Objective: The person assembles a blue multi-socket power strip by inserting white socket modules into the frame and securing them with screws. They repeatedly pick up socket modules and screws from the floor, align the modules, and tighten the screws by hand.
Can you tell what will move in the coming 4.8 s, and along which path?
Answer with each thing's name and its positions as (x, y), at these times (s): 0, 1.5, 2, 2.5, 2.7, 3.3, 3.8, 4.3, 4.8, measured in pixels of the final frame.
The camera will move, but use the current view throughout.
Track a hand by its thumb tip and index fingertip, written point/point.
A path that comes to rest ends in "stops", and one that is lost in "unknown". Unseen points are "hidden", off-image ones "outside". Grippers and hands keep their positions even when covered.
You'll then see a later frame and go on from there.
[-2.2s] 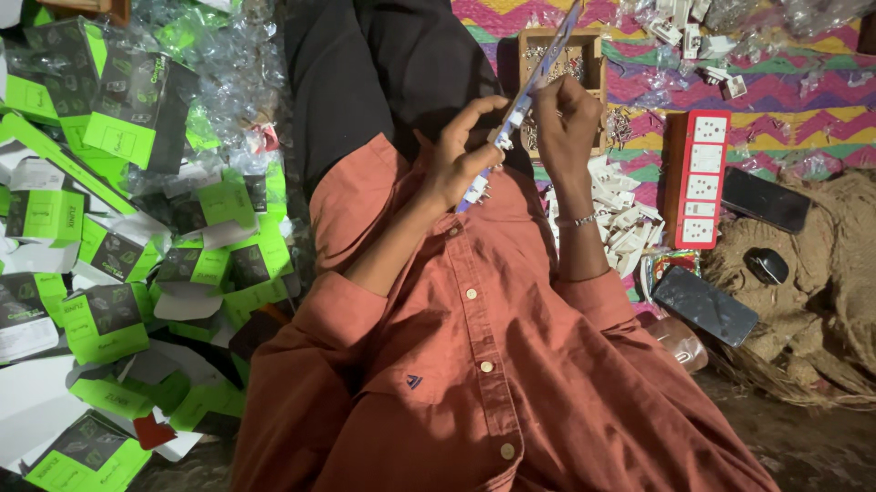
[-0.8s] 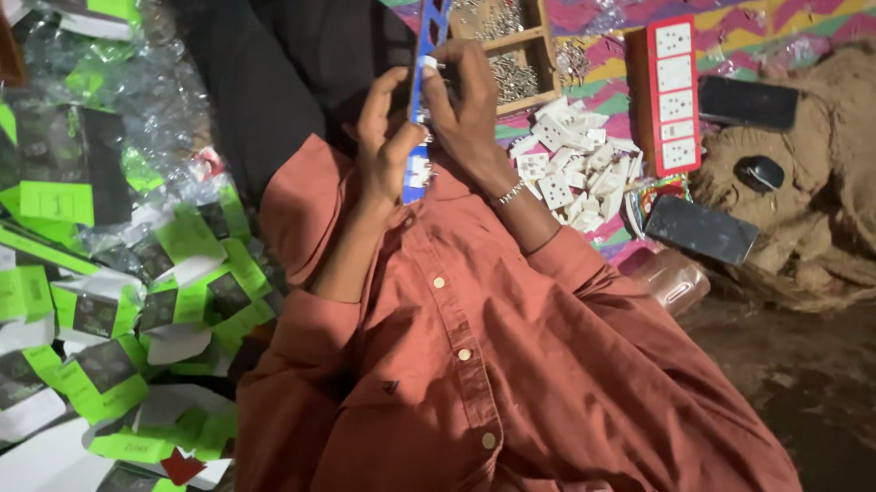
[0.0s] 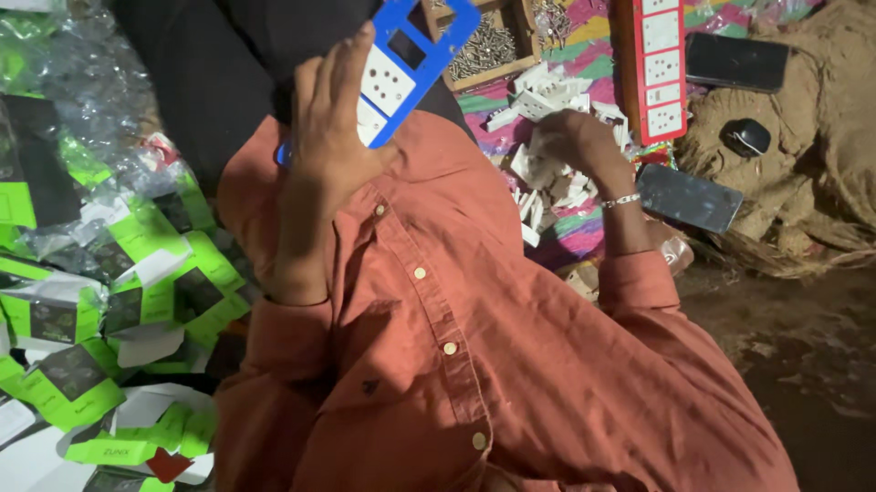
blue power strip faceplate with sockets: (379, 79) (410, 129) (417, 127) stops
left hand: (394, 132)/(361, 26) (442, 161)/(452, 77) (434, 165)/(464, 107) (468, 157)/(450, 74) (459, 158)/(450, 94) (462, 155)/(454, 97) (463, 154)/(454, 93) (465, 158)/(455, 92) (466, 157)/(468, 95)
right hand: (542, 154)/(538, 128) (466, 118)/(456, 71) (556, 46)/(567, 10) (476, 45)/(479, 31) (444, 45)/(439, 36) (512, 26)/(514, 15) (471, 108)/(477, 94) (473, 135)/(471, 104) (550, 31)/(543, 35)

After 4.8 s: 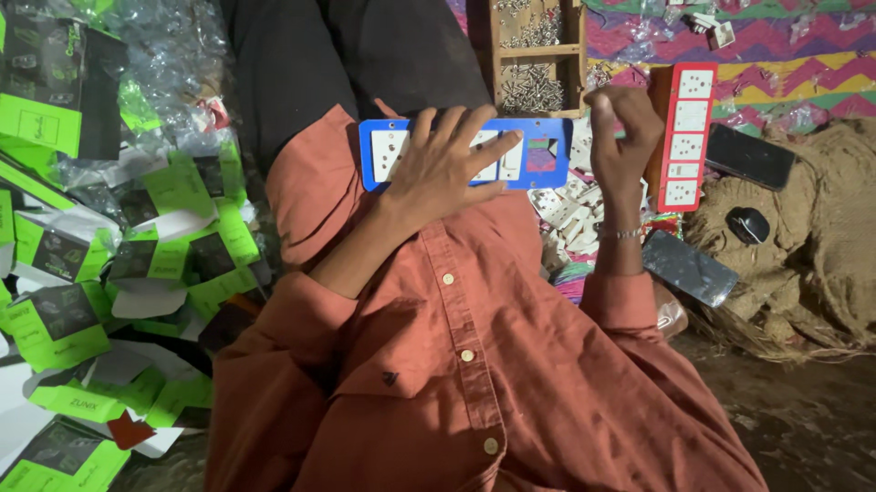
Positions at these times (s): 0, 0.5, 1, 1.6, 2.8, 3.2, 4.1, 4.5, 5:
blue power strip faceplate with sockets: (464, 154) (465, 155) (457, 150) (401, 51) (445, 102) (444, 103) (445, 105) (445, 104) (452, 100)
white switch module: (511, 156) (511, 158) (505, 152) (412, 14) (457, 51) (456, 51) (457, 55) (459, 55) (464, 56)
left hand: (500, 188)/(518, 133) (492, 194)/(513, 138) (488, 181)/(502, 132) (397, 67)/(423, 29) (419, 44)/(478, 69) (414, 46)/(473, 68) (416, 47)/(474, 70) (418, 47)/(480, 66) (420, 46)/(483, 70)
right hand: (601, 95)/(593, 97) (522, 10)/(528, 1) outside/(517, 1) (543, 1)/outside (485, 65)/(488, 52) (483, 62)/(489, 53) (482, 67)/(491, 60) (474, 73)/(484, 64) (534, 87)/(520, 32)

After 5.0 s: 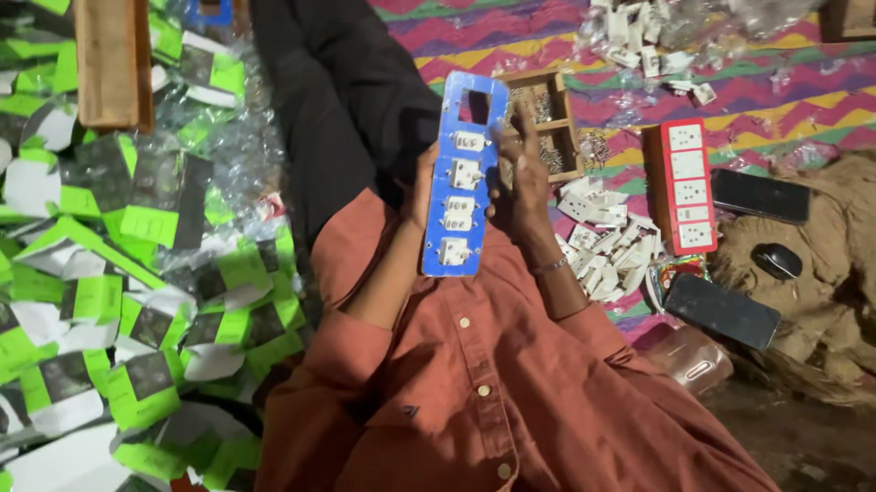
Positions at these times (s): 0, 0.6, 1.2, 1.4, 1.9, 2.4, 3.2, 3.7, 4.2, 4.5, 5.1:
blue power strip faceplate with sockets: (463, 178) (456, 179) (451, 183) (449, 185) (429, 164) (454, 154) (441, 178) (445, 182) (439, 184) (438, 181) (440, 173)
white switch module: (469, 142) (461, 141) (456, 143) (453, 145) (434, 126) (473, 144) (472, 163) (475, 169) (474, 165) (472, 162) (466, 154)
left hand: (432, 139)/(487, 151) (435, 138)/(489, 160) (418, 143)/(471, 148) (418, 145)/(469, 152) (431, 150)/(430, 113) (484, 177)/(461, 110) (473, 187)/(458, 143) (476, 192)/(464, 147) (478, 185)/(466, 143) (479, 200)/(476, 157) (466, 199)/(475, 165)
right hand: (524, 159)/(510, 119) (528, 155)/(504, 121) (514, 168)/(482, 133) (507, 154)/(466, 133) (522, 139)/(525, 131) (520, 157)/(523, 154) (529, 169)/(529, 161) (496, 188)/(492, 184) (485, 178)/(519, 139) (483, 175)/(493, 144) (525, 96)/(521, 105)

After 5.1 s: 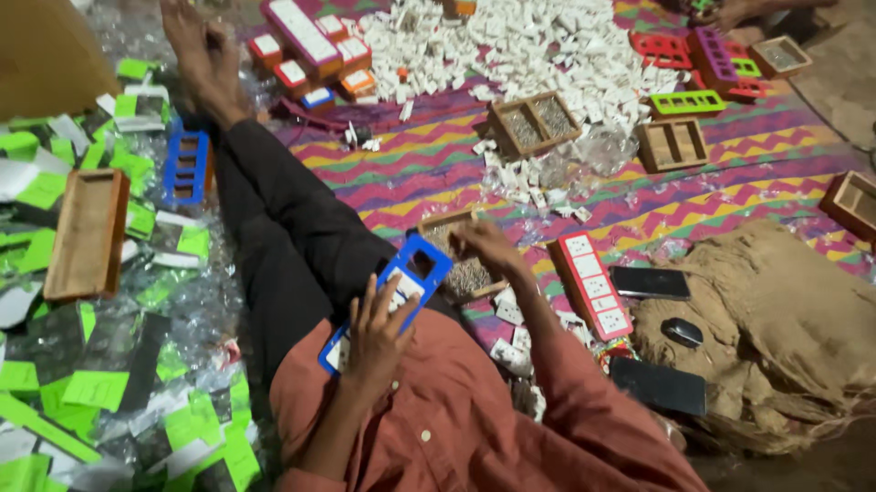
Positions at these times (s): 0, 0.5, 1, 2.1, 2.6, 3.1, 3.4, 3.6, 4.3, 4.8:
blue power strip faceplate with sockets: (386, 303) (399, 292) (397, 290) (394, 292) (407, 292) (402, 298) (400, 298) (400, 297) (397, 298) (404, 296)
white switch module: (407, 284) (408, 254) (410, 258) (409, 259) (422, 264) hidden hidden hidden hidden hidden
left hand: (412, 323)/(415, 292) (408, 279)/(401, 253) (393, 276)/(400, 258) (391, 278)/(400, 257) (409, 285)/(411, 268) (405, 287)/(409, 267) (402, 286)/(405, 272) (401, 285)/(404, 269) (399, 287)/(400, 262) (406, 291)/(407, 266)
right hand: (448, 234)/(447, 241) (430, 253)/(440, 246) (436, 241)/(448, 236) (445, 230)/(447, 230) (431, 264)/(432, 261) (421, 267)/(421, 259) (415, 267)/(418, 261) (414, 268)/(417, 261) (414, 270)/(415, 262) (418, 263)/(423, 263)

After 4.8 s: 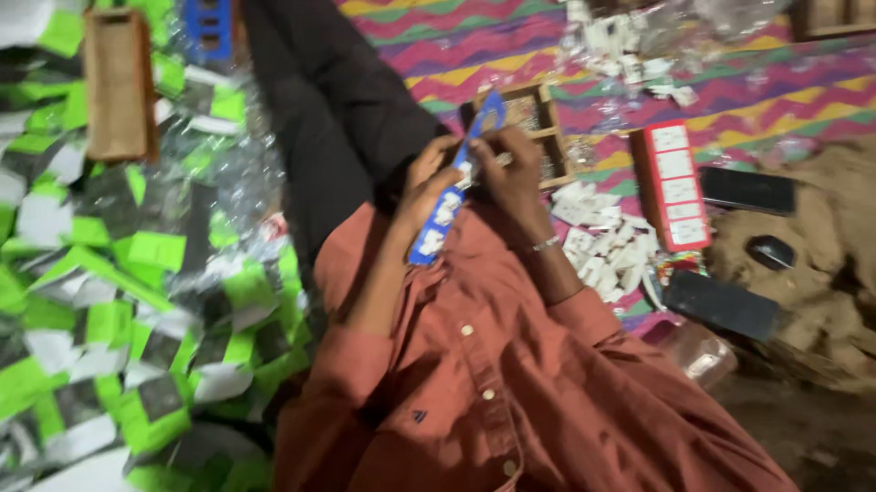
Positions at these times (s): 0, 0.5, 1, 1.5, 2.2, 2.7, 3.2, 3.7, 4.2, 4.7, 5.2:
right hand: (475, 142)/(482, 143) (480, 140)/(486, 141) (479, 149)/(482, 140) (478, 148)/(483, 143) (479, 150)/(485, 140) (480, 151)/(486, 142) (486, 159)/(488, 142) (484, 166)/(482, 149) (483, 164)/(489, 138) (476, 172)/(480, 149) (478, 155)/(486, 148)

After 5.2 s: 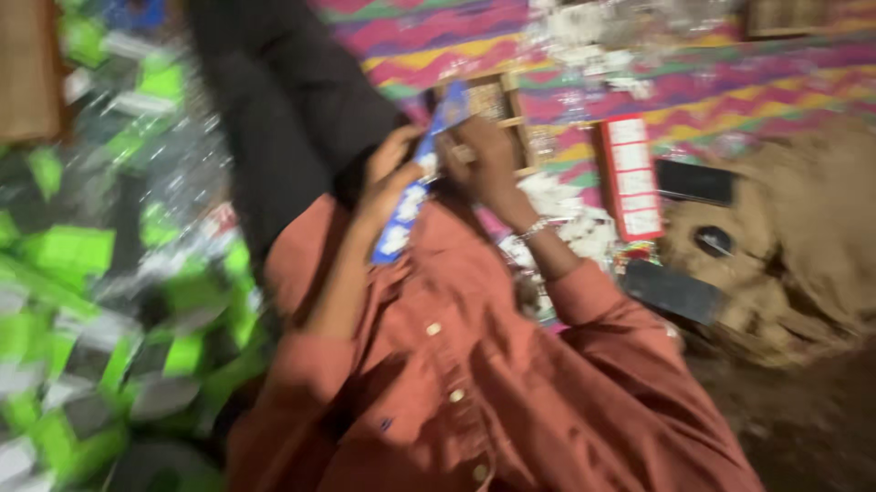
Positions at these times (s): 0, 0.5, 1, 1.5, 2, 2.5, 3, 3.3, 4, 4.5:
right hand: (441, 144)/(449, 136) (430, 146)/(438, 137) (430, 146)/(442, 139) (431, 149)/(433, 135) (464, 145)/(465, 137) (520, 180)/(523, 175) (481, 112)/(480, 105) unknown

